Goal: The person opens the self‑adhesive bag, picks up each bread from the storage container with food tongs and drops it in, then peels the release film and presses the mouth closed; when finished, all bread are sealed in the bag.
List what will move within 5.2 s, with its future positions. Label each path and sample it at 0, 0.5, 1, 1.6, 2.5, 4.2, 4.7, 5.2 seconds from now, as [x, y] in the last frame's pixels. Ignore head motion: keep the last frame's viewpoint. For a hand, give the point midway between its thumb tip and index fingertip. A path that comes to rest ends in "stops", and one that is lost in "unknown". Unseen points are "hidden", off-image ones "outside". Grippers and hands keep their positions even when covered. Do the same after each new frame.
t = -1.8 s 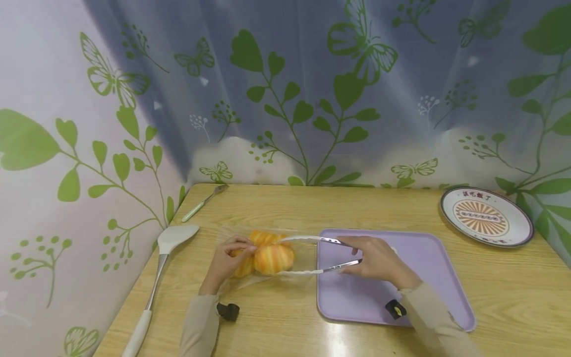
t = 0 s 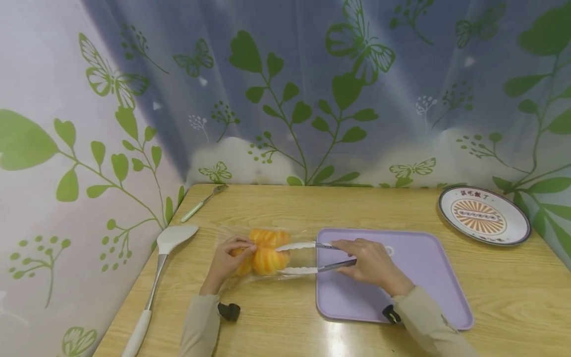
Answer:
metal food tongs with white tips: [319, 257] [320, 258] [317, 257] [327, 259] [385, 248] hidden hidden [533, 290]
right hand: [332, 253] [333, 252] [331, 253] [342, 254] [394, 251] unknown

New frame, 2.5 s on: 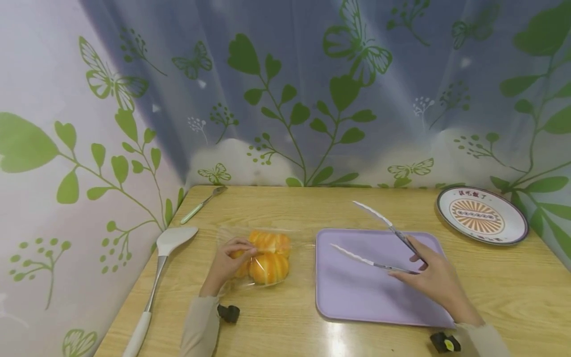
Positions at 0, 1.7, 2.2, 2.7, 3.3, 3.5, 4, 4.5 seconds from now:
metal food tongs with white tips: [384, 248] hidden hidden [531, 289] [537, 299] stops
left hand: [258, 248] [258, 249] [258, 248] [258, 237] [279, 219] [288, 220] [295, 230] [286, 215]

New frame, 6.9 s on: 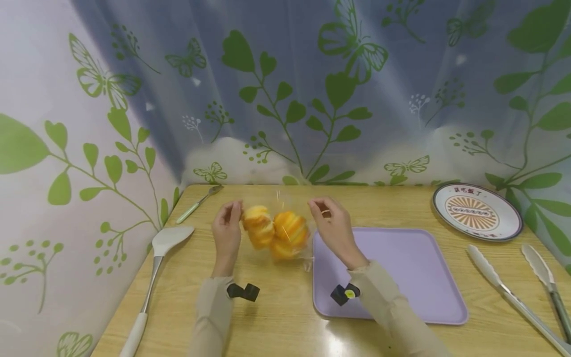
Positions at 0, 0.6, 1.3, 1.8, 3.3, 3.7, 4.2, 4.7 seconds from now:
golden striped croissant: [258, 225] [257, 221] [260, 223] [255, 229] [260, 235] stops
right hand: [308, 202] [306, 200] [309, 198] [314, 196] [254, 188] [255, 189] [256, 187] [262, 188]

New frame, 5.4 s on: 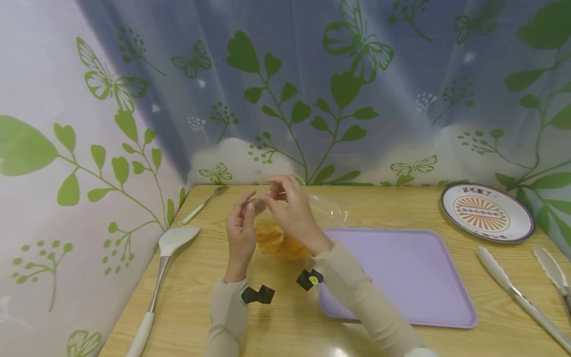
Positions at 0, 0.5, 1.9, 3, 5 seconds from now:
clear self-adhesive plastic bag: [287, 225] [286, 226] [284, 225] [277, 221] [263, 225]
plump striped croissant: [295, 243] hidden [299, 238] [290, 234] [275, 229]
golden striped croissant: [269, 235] [268, 236] [268, 233] [258, 231] [243, 229]
golden bread roll: hidden hidden [286, 253] [279, 252] [269, 249]
thin clear release film strip: hidden hidden [273, 191] [290, 179] [424, 182]
left hand: [253, 194] [246, 193] [262, 206] [246, 200] [227, 200]
right hand: [266, 188] [259, 190] [288, 173] [309, 174] [430, 176]

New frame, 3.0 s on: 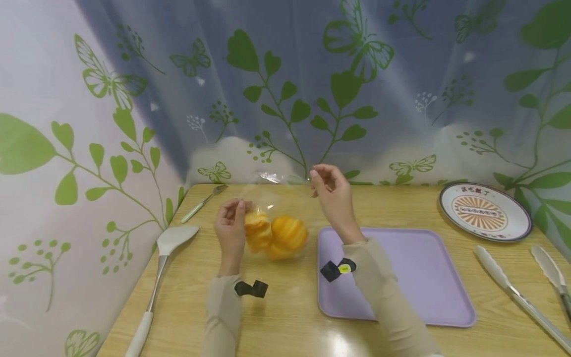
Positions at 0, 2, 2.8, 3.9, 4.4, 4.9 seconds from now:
clear self-adhesive plastic bag: [277, 220] [263, 224] stops
plump striped croissant: [289, 233] [274, 229] stops
golden striped croissant: [257, 230] [242, 228] [244, 229] stops
golden bread roll: [278, 251] [268, 249] stops
thin clear release film strip: [290, 178] [424, 182] [293, 291] [295, 315] hidden hidden
left hand: [246, 200] [226, 199] [229, 199] stops
right hand: [308, 173] [429, 175] [289, 274] [282, 293] [280, 310] [286, 287]

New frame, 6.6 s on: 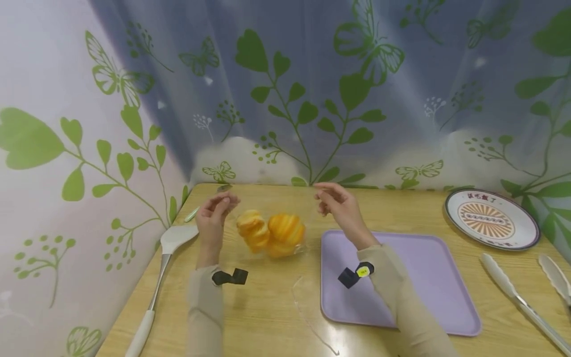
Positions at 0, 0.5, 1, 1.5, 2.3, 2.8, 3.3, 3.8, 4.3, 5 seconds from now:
left hand: [232, 195] [233, 190] [231, 200] [230, 198] [229, 194] [230, 192] [232, 191] [236, 189] [253, 192] [259, 195]
right hand: [315, 189] [315, 187] [320, 195] [321, 199] [319, 208] [317, 210] [317, 203] [319, 198] [305, 194] [285, 202]

